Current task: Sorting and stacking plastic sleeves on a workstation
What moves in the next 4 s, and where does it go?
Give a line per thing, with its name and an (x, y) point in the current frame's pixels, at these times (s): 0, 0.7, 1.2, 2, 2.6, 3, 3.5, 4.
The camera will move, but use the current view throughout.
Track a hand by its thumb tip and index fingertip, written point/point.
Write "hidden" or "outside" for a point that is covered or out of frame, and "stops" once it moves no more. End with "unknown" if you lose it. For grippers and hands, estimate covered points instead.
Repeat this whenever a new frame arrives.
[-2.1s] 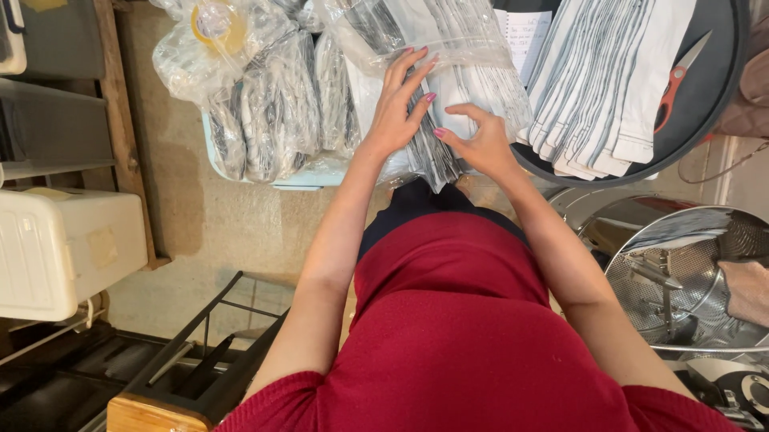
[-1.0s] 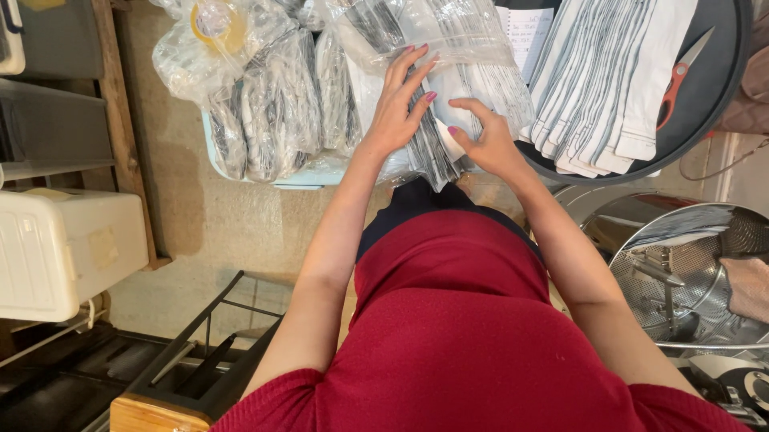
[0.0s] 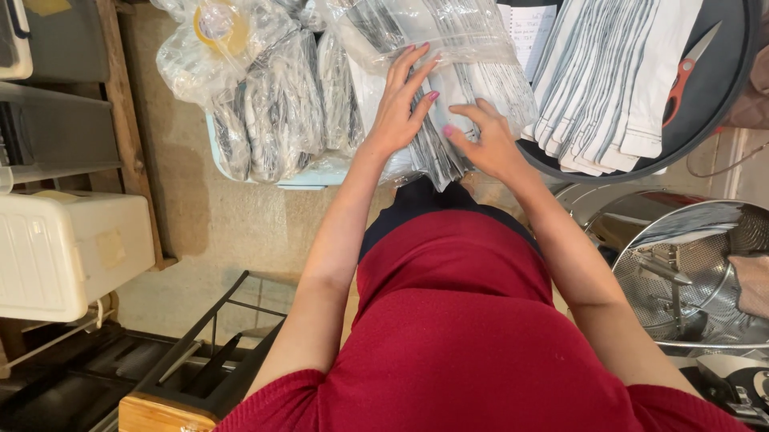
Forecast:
right hand: (448, 130)/(449, 110) (473, 119)/(454, 97) (443, 140)/(449, 107) (439, 141)/(447, 106) (452, 131)/(449, 105) (435, 146)/(446, 103) (446, 138)/(448, 105) (470, 124)/(454, 93)

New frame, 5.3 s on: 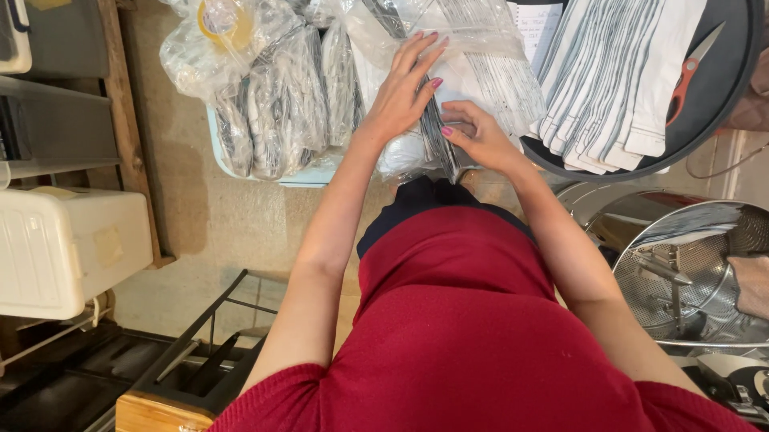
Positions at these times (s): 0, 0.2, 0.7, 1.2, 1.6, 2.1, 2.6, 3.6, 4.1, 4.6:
left hand: (438, 78)/(445, 42) (439, 78)/(446, 43) (440, 79)/(446, 45) (434, 78)/(443, 47) (423, 81)/(437, 51) (420, 83)/(435, 49) (422, 82)/(435, 51) (424, 81)/(439, 51) (427, 80)/(440, 50) (433, 80)/(444, 46)
right hand: (443, 131)/(442, 107) (463, 118)/(458, 107) (443, 128)/(446, 106) (463, 118)/(448, 107) (461, 118)/(446, 107) (460, 125)/(432, 118) (432, 136)/(431, 113) (467, 118)/(447, 99) (464, 125)/(438, 106) (447, 124)/(443, 104)

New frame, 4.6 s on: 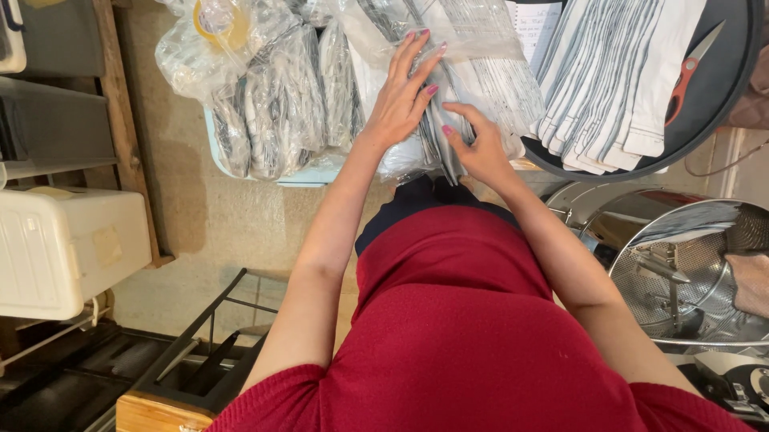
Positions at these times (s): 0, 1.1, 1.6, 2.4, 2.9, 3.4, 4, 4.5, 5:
clear plastic bag of white sleeves: (454, 61) (453, 60) (452, 60) (455, 59) (459, 60) (465, 61) (457, 51) (454, 36) (456, 41)
single white sleeve: (662, 72) (662, 72) (662, 72) (662, 72) (662, 72) (674, 58) (750, 35) (530, 139) (478, 135)
left hand: (433, 82)/(443, 49) (440, 83)/(445, 46) (443, 87)/(445, 48) (444, 84)/(446, 47) (435, 69)/(447, 43) (437, 72)/(449, 47) (425, 84)/(443, 49) (418, 81)/(449, 39) (431, 84)/(461, 52)
right hand: (446, 127)/(443, 107) (430, 133)/(434, 119) (455, 127)/(437, 122) (425, 140)/(432, 123) (467, 133)/(473, 98) (643, 163)/(660, 103) outside (581, 192)/(567, 187) (549, 224)/(539, 216)

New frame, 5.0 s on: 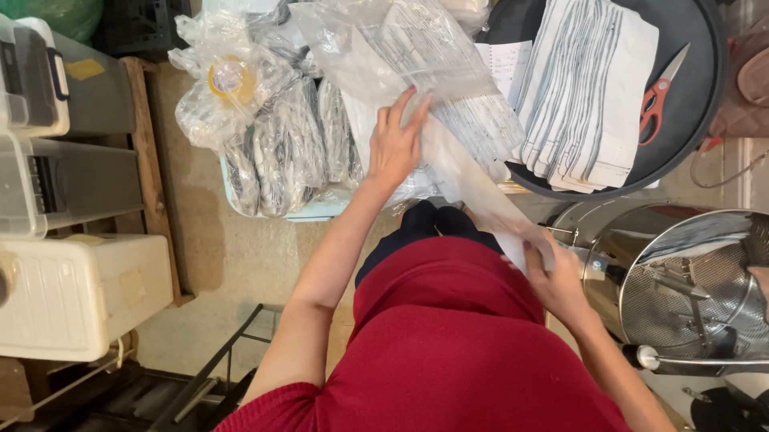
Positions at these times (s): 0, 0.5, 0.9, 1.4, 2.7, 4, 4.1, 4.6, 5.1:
clear plastic bag of white sleeves: (427, 86) (418, 88) (416, 92) (421, 92) (407, 96) (456, 84) (455, 86) (444, 92) (425, 116)
single white sleeve: (457, 166) (425, 141) (438, 148) hidden hidden hidden hidden hidden hidden
left hand: (410, 123)/(431, 96) (408, 135)/(435, 114) (423, 146)/(448, 124) (424, 154)/(445, 130) (411, 159)/(417, 161) (469, 142)/(459, 122) (468, 143)/(458, 123) (450, 147)/(446, 110) (454, 137)/(409, 100)
right hand: (530, 245)/(521, 238) (458, 205)/(459, 188) (481, 193)/(478, 187) (436, 180)/(444, 169) (427, 193)/(447, 147) (601, 132)/(626, 115) (606, 125)/(632, 111) (504, 106)/(496, 106) (466, 158)/(457, 125)

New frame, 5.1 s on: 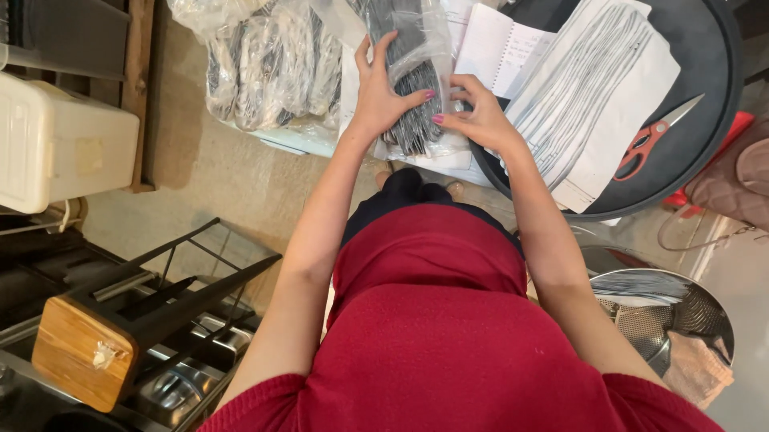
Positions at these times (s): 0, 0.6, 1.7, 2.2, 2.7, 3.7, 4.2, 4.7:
clear plastic bag of white sleeves: (408, 58) (407, 59) (407, 59) (414, 61) (409, 55) (418, 40) stops
left hand: (432, 93)/(398, 35) (431, 93)/(395, 33) (431, 93)/(393, 34) (432, 93)/(394, 34) (431, 88)/(399, 31) (553, 123)/(568, 94) (596, 136)/(579, 71) (641, 147)/(649, 74)
right hand: (434, 118)/(439, 81) (433, 109)/(444, 80) (434, 107)/(428, 104) (413, 129)/(435, 104) (394, 139)/(426, 105) (589, 136)/(620, 133) (648, 154)/(640, 130) (663, 169)/(650, 145)

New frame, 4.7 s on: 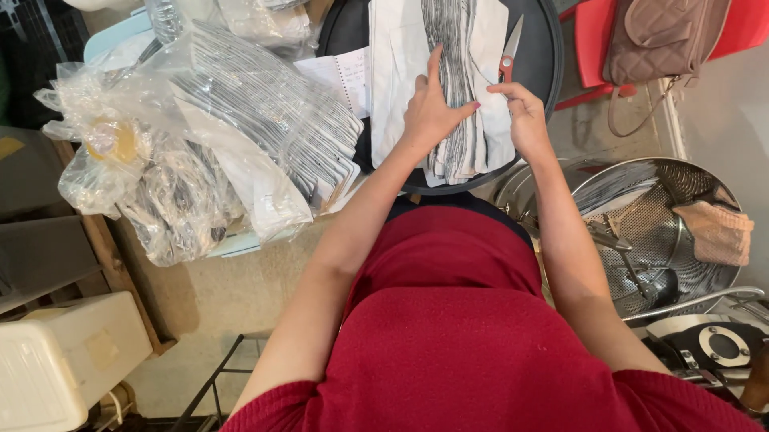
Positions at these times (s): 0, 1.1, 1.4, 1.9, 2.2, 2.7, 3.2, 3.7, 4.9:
left hand: (478, 101)/(441, 44) (493, 103)/(485, 62) (493, 102)/(486, 64) (484, 98)/(482, 66) (483, 98)/(482, 65) (483, 98)/(482, 66) (496, 109)/(482, 66) (486, 109)/(481, 65) (476, 96)/(478, 62)
right hand: (515, 104)/(489, 92) (516, 109)/(509, 104) (518, 121)/(514, 100) (488, 132)/(498, 103) (494, 132)/(501, 102) (506, 127)/(500, 100) (493, 125)/(500, 100) (504, 120)/(504, 100) (487, 132)/(488, 107)

